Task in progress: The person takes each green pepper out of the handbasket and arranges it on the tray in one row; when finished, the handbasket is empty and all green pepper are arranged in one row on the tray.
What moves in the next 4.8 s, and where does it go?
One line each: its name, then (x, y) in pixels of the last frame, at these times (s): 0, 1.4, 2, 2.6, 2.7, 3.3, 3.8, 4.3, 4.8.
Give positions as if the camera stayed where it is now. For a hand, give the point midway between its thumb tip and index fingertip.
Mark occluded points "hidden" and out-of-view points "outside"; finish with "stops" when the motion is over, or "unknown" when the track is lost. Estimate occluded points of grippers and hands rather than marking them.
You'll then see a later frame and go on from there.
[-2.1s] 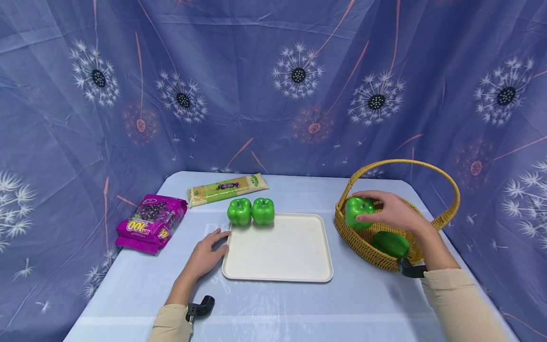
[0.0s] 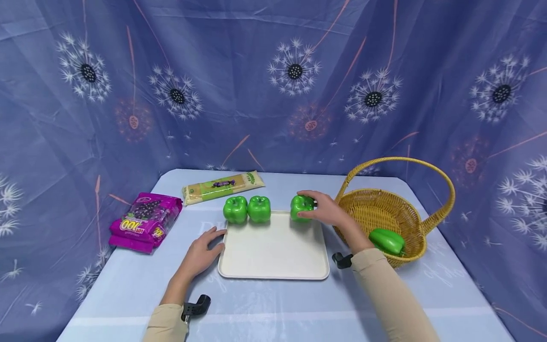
green bell pepper: (302, 209) (282, 210) stops
right hand: (298, 205) (278, 206) (281, 206) (282, 203) (283, 202) (300, 201) (324, 207) (350, 212) (368, 217)

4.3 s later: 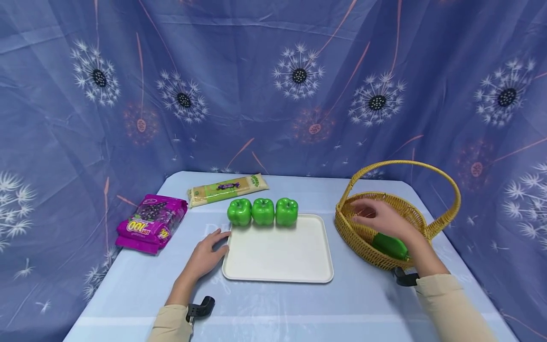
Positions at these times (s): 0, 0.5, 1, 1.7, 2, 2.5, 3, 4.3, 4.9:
green bell pepper: (391, 246) (391, 246) (391, 246) (390, 244) (391, 244) (391, 241) (390, 237) (389, 231) (387, 236)
right hand: (354, 215) (372, 220) (384, 225) (388, 241) (390, 241) (391, 236) (389, 219) (382, 215) (382, 220)

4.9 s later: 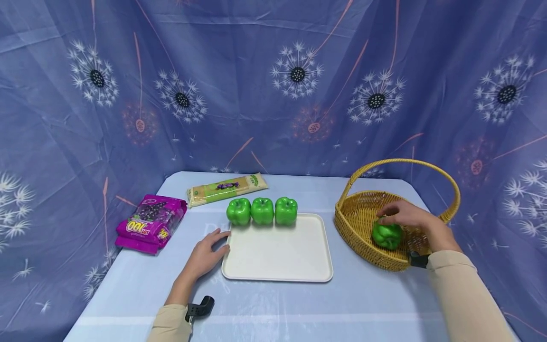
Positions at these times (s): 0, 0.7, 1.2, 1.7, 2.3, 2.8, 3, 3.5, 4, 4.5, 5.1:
green bell pepper: (386, 235) (390, 235) (393, 231) (392, 232) (387, 226) (383, 222) (382, 221) (378, 215) (374, 213) (368, 211) (357, 210)
right hand: (381, 219) (382, 226) (383, 218) (384, 230) (381, 222) (379, 218) (379, 216) (376, 208) (372, 206) (366, 206) (357, 206)

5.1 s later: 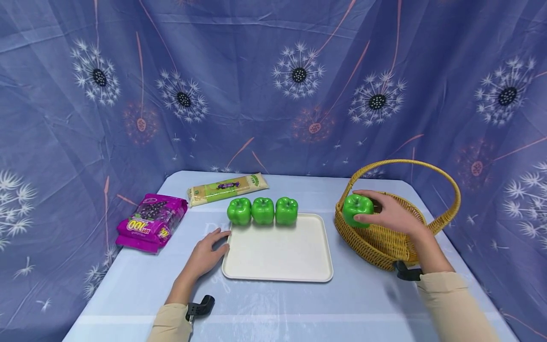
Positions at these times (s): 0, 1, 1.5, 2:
green bell pepper: (357, 210) (329, 209) (314, 212) (311, 212)
right hand: (358, 206) (330, 207) (316, 210) (313, 209)

